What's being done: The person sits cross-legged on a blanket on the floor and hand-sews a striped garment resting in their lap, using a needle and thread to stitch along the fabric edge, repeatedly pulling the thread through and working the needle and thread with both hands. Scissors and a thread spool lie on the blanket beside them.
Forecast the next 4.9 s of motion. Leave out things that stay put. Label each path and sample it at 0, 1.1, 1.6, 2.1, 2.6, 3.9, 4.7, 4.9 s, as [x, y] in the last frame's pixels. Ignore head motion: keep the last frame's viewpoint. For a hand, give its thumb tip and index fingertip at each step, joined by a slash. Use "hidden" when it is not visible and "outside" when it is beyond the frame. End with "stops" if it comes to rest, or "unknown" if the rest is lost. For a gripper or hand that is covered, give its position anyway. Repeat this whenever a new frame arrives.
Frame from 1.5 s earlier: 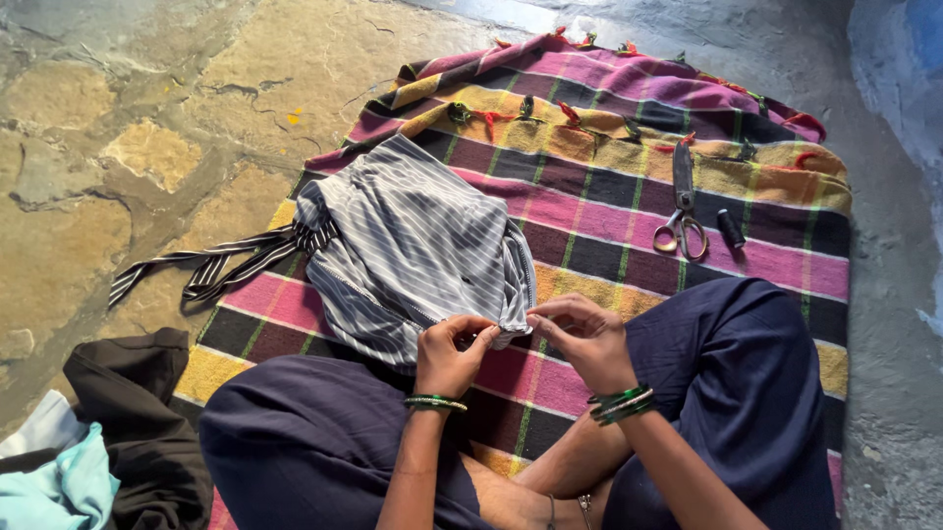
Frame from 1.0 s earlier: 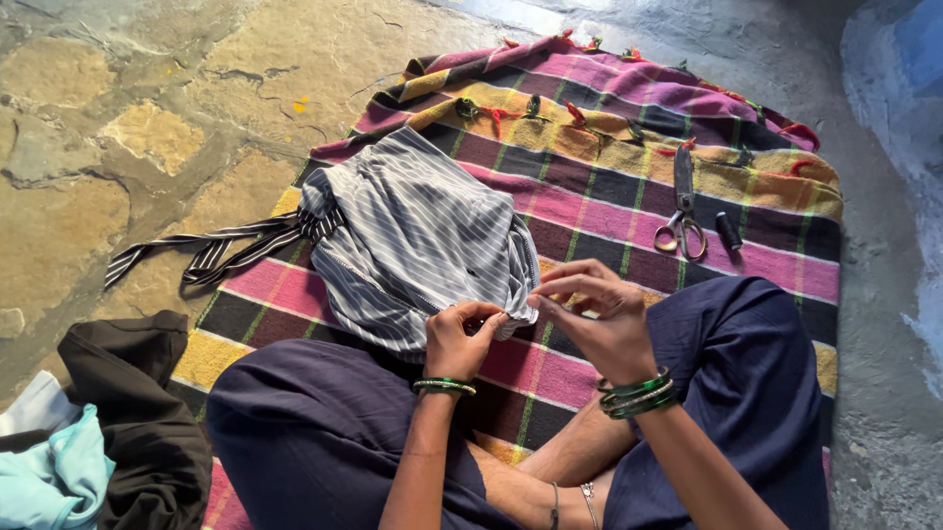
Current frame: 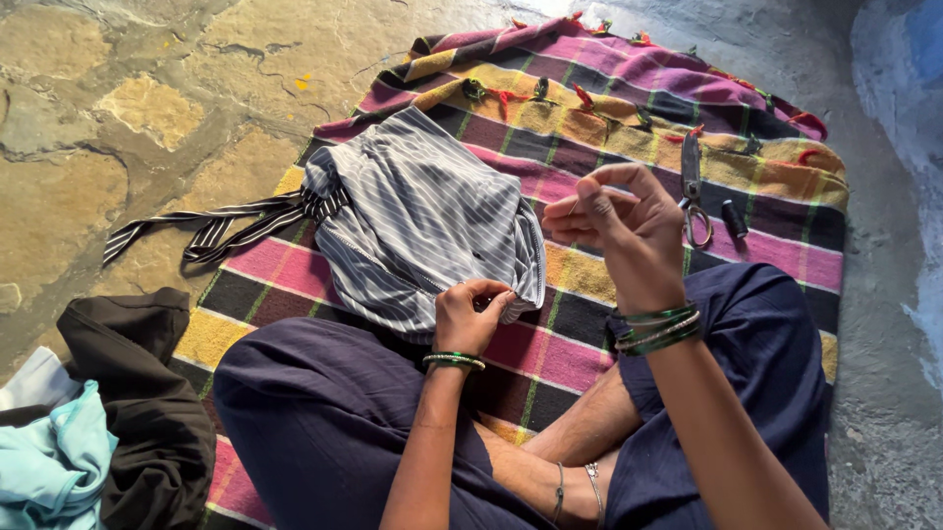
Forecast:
grey and white striped garment: [423, 224] [423, 225] [426, 226] [424, 222] [425, 219] [443, 213] stops
sewing needle with thread: [578, 187] [638, 114] [688, 84] [590, 207] [527, 287] [512, 305] stops
right hand: [585, 186]/[583, 184] [644, 113]/[643, 106] [691, 74]/[688, 76] [555, 254]/[548, 256] [539, 284]/[535, 281] [523, 311]/[517, 306] stops

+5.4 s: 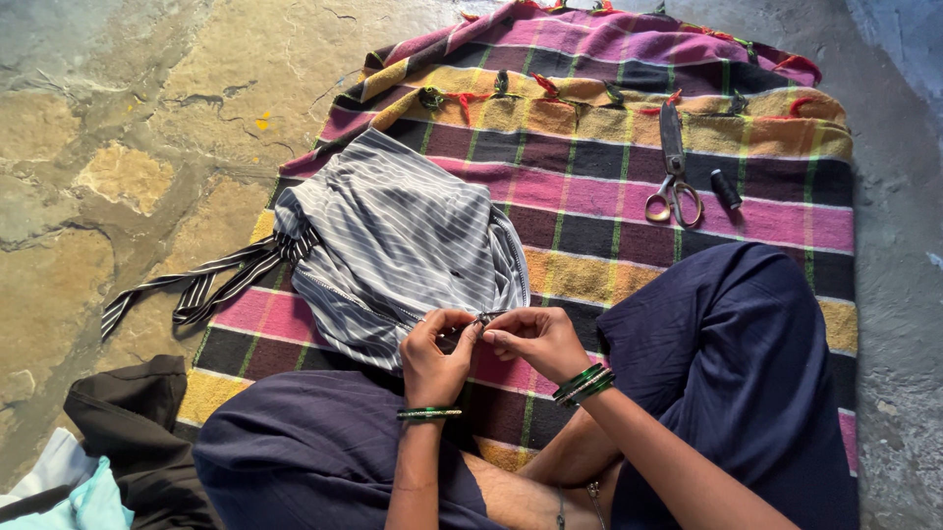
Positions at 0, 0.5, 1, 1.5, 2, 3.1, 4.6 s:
sewing needle with thread: [482, 325] [482, 325] [493, 320] [494, 309] [516, 295] [486, 340] [488, 337]
right hand: [494, 335]/[488, 327] [495, 334]/[489, 323] [513, 291]/[511, 293] [503, 308]/[497, 306] [534, 288]/[523, 289] [497, 351]/[491, 350] [498, 347]/[494, 343]

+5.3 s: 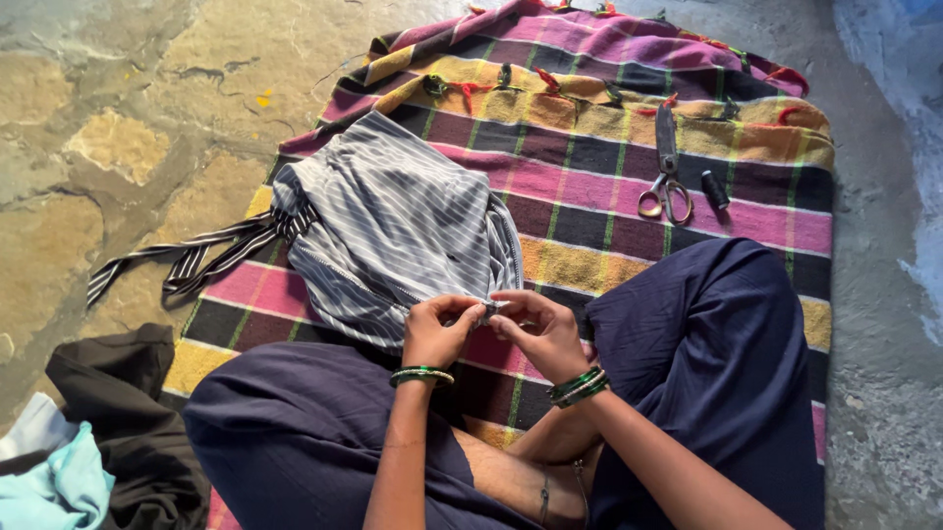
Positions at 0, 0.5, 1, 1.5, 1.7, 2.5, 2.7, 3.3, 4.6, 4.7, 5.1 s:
sewing needle with thread: [491, 309] [509, 308] [523, 282] [543, 226] [558, 220] [597, 191] [609, 172] [594, 186] [504, 304] [499, 304] [497, 296]
right hand: [498, 325]/[496, 301] [521, 315]/[517, 302] [538, 283]/[535, 278] [553, 229]/[548, 225] [566, 222]/[562, 221] [603, 195]/[601, 192] [613, 177]/[611, 174] [584, 182]/[581, 178] [518, 311]/[510, 299] [515, 313]/[507, 300] [512, 303]/[503, 288]

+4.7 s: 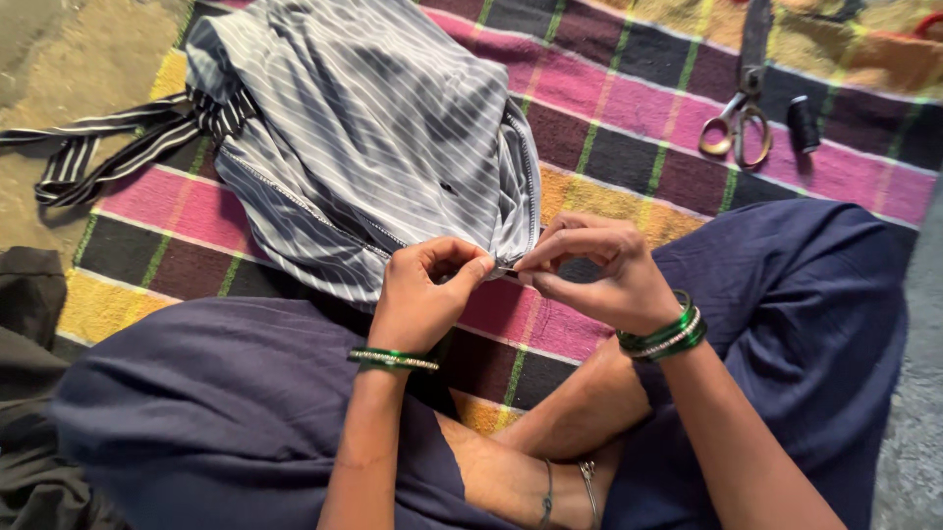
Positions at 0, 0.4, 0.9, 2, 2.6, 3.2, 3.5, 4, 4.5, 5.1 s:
sewing needle with thread: [510, 269] [508, 259] [505, 255] [503, 256] [513, 266] [571, 289] [812, 263] outside [685, 120] [701, 123]
left hand: [488, 261]/[487, 262] [486, 264]/[488, 265] [485, 260]/[487, 261] [485, 259]/[488, 260] [484, 257]/[485, 259] [472, 248]/[474, 248] [476, 246]/[472, 247] [476, 250]/[471, 249] [473, 248]/[470, 247] [482, 269]/[480, 263]
right hand: [529, 283]/[521, 267] [527, 270]/[519, 251] [525, 269]/[516, 248] [521, 269]/[515, 250] [533, 286]/[525, 261] [591, 298]/[589, 277] [809, 284]/[781, 274] [906, 220]/[872, 231] [695, 118]/[685, 128] [693, 122]/[706, 123]

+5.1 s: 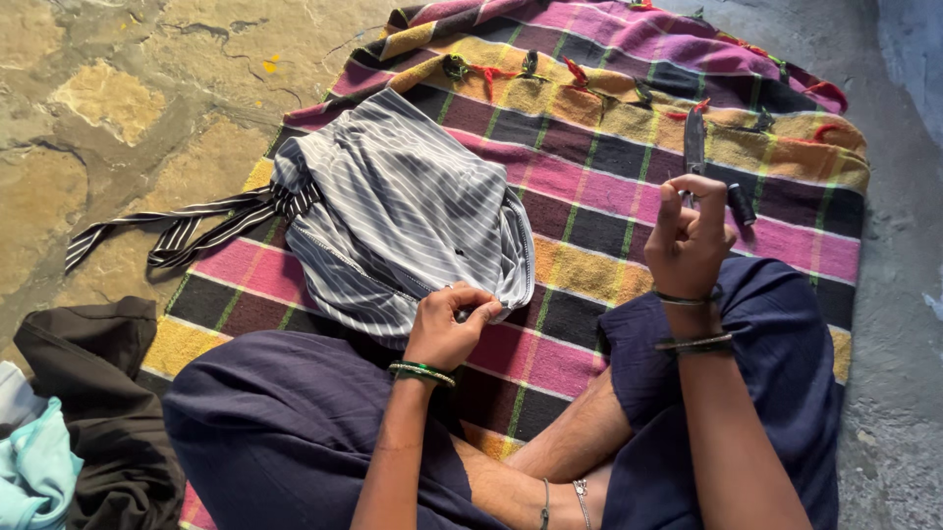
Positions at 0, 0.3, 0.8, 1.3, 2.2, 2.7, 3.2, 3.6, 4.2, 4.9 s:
grey and white striped garment: [401, 218] [401, 218] [403, 218] [405, 217] [414, 214] [414, 216] [415, 216] [418, 215] stops
sewing needle with thread: [670, 187] [671, 188] [502, 314] [517, 306] [501, 318] [499, 319] stops
right hand: [663, 186]/[674, 188] [667, 192]/[676, 194] [523, 329]/[518, 322] [526, 308]/[524, 305] [511, 327]/[507, 320] [509, 327]/[505, 321] [509, 327]/[503, 320] [505, 329]/[500, 321] [503, 325]/[497, 317] [506, 323]/[499, 311]

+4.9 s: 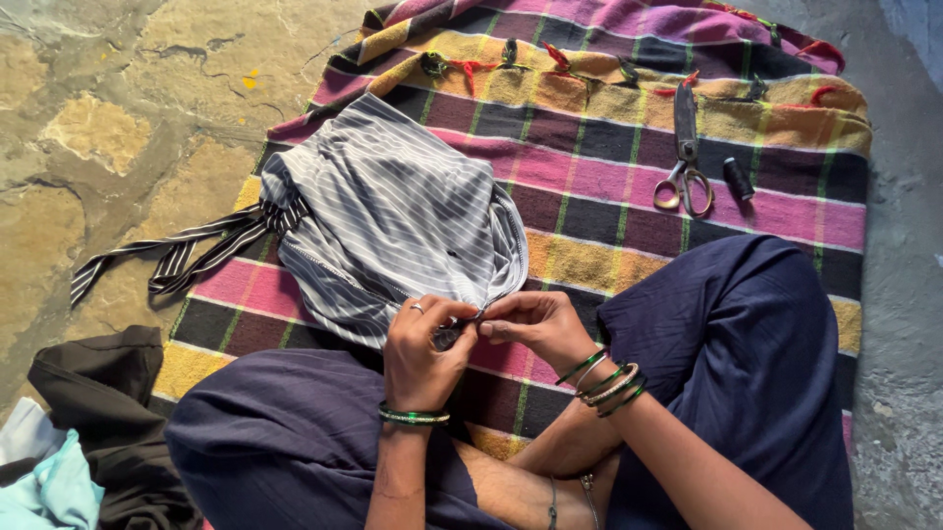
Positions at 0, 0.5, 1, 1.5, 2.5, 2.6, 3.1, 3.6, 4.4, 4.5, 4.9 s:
sewing needle with thread: [479, 319] [480, 308] [485, 299] [514, 289] [479, 332] [478, 331] [481, 322] [513, 292] [541, 267] [536, 265] [540, 234]
left hand: [472, 324]/[469, 313] [468, 315]/[470, 299] [476, 310]/[473, 302] [474, 303]/[474, 296] [474, 302]/[472, 299] [474, 302]/[472, 299] [475, 304]/[473, 301] [477, 306]/[474, 303] [476, 310]/[473, 305] stops
right hand: [492, 327]/[484, 315] [520, 273]/[523, 271] [492, 299]/[488, 296] [534, 274]/[520, 282] [497, 341]/[486, 337] [496, 339]/[485, 336] [499, 327]/[488, 323] [529, 288]/[524, 279] [557, 266]/[549, 266] [548, 264]/[542, 264] [551, 235]/[543, 233]

